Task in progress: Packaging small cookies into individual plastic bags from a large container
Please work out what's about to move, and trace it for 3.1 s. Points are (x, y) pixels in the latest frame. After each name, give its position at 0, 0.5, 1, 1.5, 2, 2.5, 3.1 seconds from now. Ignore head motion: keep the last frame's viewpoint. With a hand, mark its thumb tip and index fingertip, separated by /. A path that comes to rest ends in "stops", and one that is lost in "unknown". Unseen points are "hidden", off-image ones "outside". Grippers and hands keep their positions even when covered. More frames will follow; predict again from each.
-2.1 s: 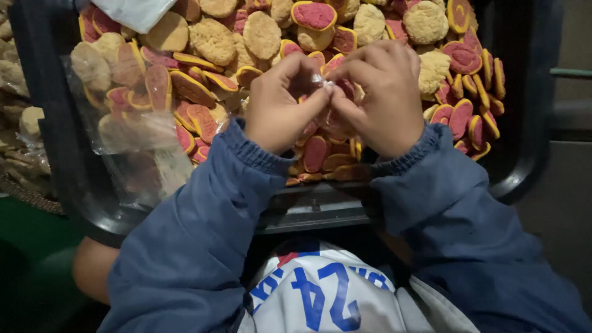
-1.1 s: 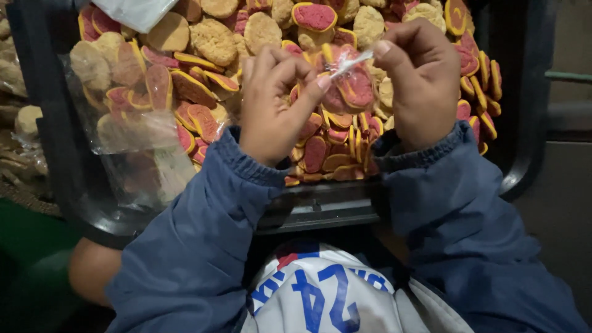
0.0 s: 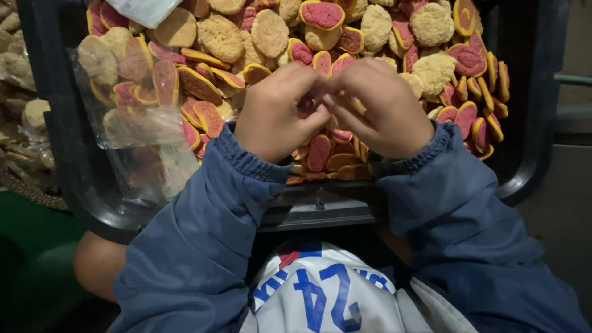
filled clear bag of pink cookies: (324, 102) (326, 116) (331, 116) (331, 109) (321, 105) (331, 104) (341, 88)
left hand: (322, 104)/(319, 100) (324, 101)/(311, 102) (333, 98)/(332, 87) (332, 85)/(331, 72) (324, 83)/(323, 93) (330, 87)/(331, 93) (340, 98)/(327, 94)
right hand: (328, 99)/(329, 94) (327, 93)/(332, 93) (342, 87)/(337, 83) (333, 86)/(335, 80) (330, 86)/(334, 85) (329, 77)/(344, 83) (361, 69)/(368, 69)

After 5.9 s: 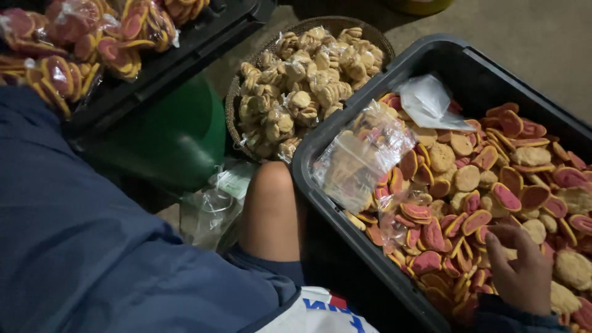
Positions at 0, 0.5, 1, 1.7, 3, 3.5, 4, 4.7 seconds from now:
clear plastic bag with rolled rim: hidden hidden hidden hidden (539, 218) (500, 204) outside (587, 233)
right hand: (486, 237)/(488, 234) (497, 221)/(503, 215) (499, 238)/(502, 236) (484, 235)/(487, 236) (513, 240)/(525, 215) (501, 239)/(502, 219) outside (565, 234)/(533, 231)

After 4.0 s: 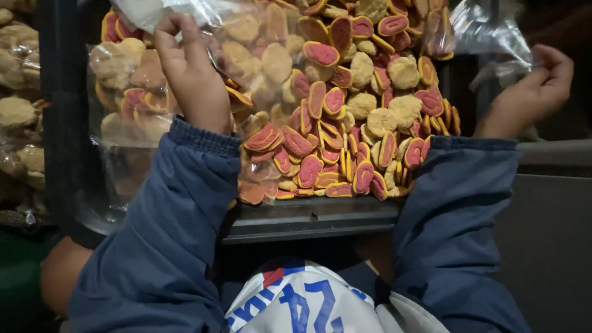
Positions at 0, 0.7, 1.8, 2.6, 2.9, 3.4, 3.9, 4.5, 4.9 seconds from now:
clear plastic bag with rolled rim: (481, 35) (401, 52) (275, 77) (346, 45) (347, 46) (359, 45) (375, 61) (370, 65) (358, 93)
empty clear plastic bag: (254, 51) (245, 56) (255, 179) (255, 179) (255, 179) (255, 179) (260, 177) (198, 97) (250, 69)
left hand: (183, 24)/(189, 24) (197, 25)/(206, 19) (251, 40)/(268, 32) (253, 38)/(250, 22) (257, 41)/(258, 37) (270, 53)/(250, 32) (242, 121)/(245, 116) (162, 3)/outside (245, 87)/(243, 75)
right hand: (534, 71)/(530, 53) (386, 71)/(365, 78) (276, 123)/(317, 77) (445, 32)/(435, 35) (457, 31)/(447, 32) (441, 34)/(438, 59) (464, 30)/(448, 52) (434, 33)/(426, 37) (400, 48)/(401, 72)

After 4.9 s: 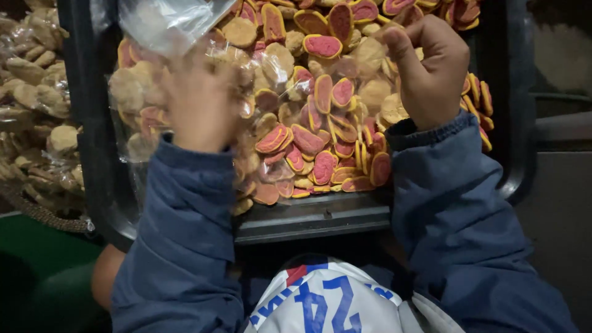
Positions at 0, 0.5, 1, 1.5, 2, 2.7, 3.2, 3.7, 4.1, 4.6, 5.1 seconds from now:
clear plastic bag with rolled rim: (352, 83) (316, 74) (317, 82) (320, 69) (326, 78) (310, 92) (311, 90) (324, 101) (328, 151) (318, 162) (337, 157)
left hand: (242, 92)/(237, 81) (316, 101)/(314, 84) (318, 103)/(322, 94) (306, 92)/(315, 88) (316, 102)/(318, 95) (321, 113)/(311, 115) (286, 87)/(279, 87) (325, 118)/(317, 99) (294, 102)/(299, 115) (320, 131)/(322, 147) (316, 131)/(321, 154)
right hand: (390, 29)/(397, 54) (318, 100)/(319, 91) (324, 98)/(322, 78) (320, 102)/(320, 85) (319, 98)/(333, 95) (312, 106)/(317, 110) (344, 73)/(354, 81) (351, 86)/(328, 83) (334, 97)/(345, 113) (348, 92)/(350, 110) (362, 98)/(345, 137)

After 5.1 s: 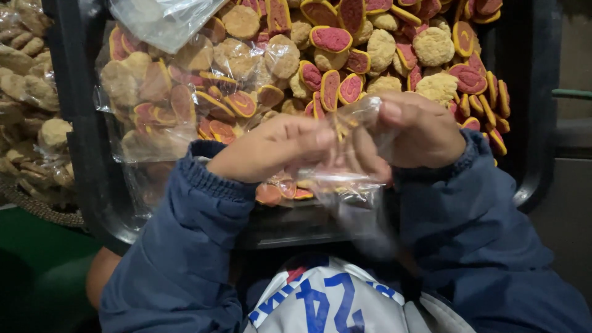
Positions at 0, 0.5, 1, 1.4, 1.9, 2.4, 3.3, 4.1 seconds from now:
clear plastic bag with rolled rim: (352, 171) (344, 163) (332, 117) (331, 126) (293, 101) (307, 121) (310, 138) (312, 133)
pink and yellow oval cookie: hidden hidden hidden hidden hidden (457, 71) (311, 136) (311, 135)
left hand: (329, 141)/(333, 164) (324, 142)/(321, 164) (317, 128)/(288, 132) (309, 110)/(287, 130) (272, 90)/(272, 83) (291, 106)/(290, 97) (300, 138)/(308, 118) (293, 132)/(308, 111)
right hand: (385, 107)/(362, 149) (382, 137)/(340, 140) (356, 135)/(357, 122) (349, 159)/(357, 154) (312, 151)/(301, 126) (453, 67)/(474, 65) (318, 144)/(314, 130) (476, 85)/(488, 72)

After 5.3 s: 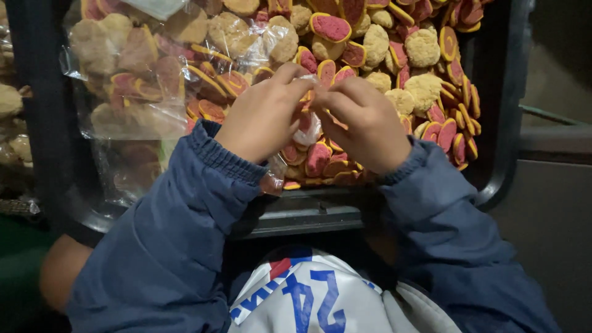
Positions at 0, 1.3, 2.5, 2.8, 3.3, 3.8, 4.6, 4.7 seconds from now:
pink and yellow oval cookie: hidden (471, 78) (308, 101) stops
pink and yellow oval cookie: hidden hidden hidden hidden hidden (456, 93) (317, 115) (317, 112)
left hand: (296, 115)/(311, 90) (289, 113)/(309, 87) (295, 113)/(306, 86) (292, 114)/(310, 84) (290, 115)/(312, 80) (292, 116)/(312, 81) (309, 119)/(317, 86) (311, 119)/(320, 88)
right hand: (317, 108)/(315, 103) (474, 65)/(472, 63) (331, 130)/(309, 104) (331, 145)/(309, 105) (457, 78)/(458, 67) (457, 107)/(461, 97) (321, 118)/(322, 107) (317, 121)/(317, 108)

